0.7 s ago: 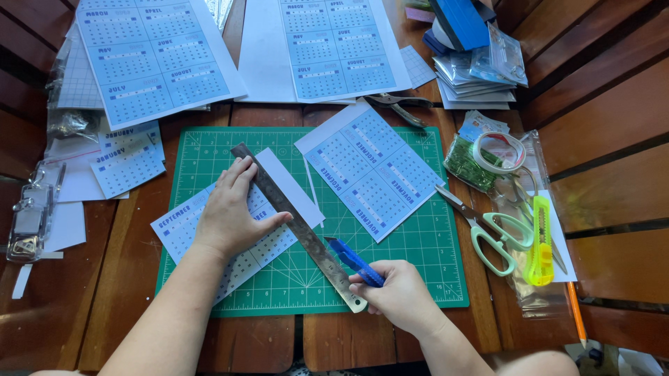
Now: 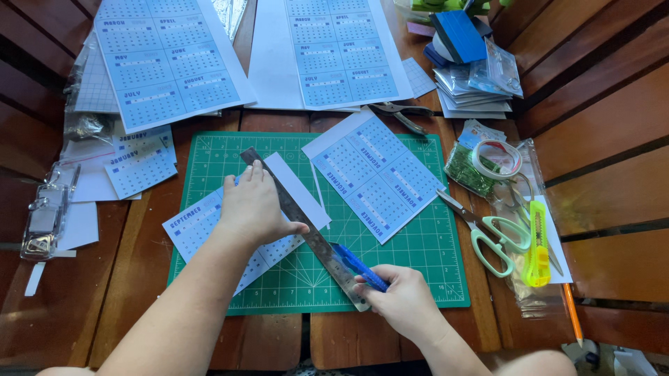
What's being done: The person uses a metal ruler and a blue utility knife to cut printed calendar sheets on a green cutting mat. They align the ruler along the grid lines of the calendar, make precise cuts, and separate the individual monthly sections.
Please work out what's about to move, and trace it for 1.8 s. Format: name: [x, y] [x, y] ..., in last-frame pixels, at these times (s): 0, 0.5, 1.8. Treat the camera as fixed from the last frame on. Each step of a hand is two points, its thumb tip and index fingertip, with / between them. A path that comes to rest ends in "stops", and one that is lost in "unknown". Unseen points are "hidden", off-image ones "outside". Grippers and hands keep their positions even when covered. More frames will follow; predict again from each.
blue utility knife: [360, 267] [309, 187] [273, 172]
left hand: [311, 232]/[265, 168] [310, 234]/[262, 173] [285, 210]/[261, 173]
right hand: [355, 283]/[355, 289] [319, 201]/[313, 176] [282, 181]/[271, 165]

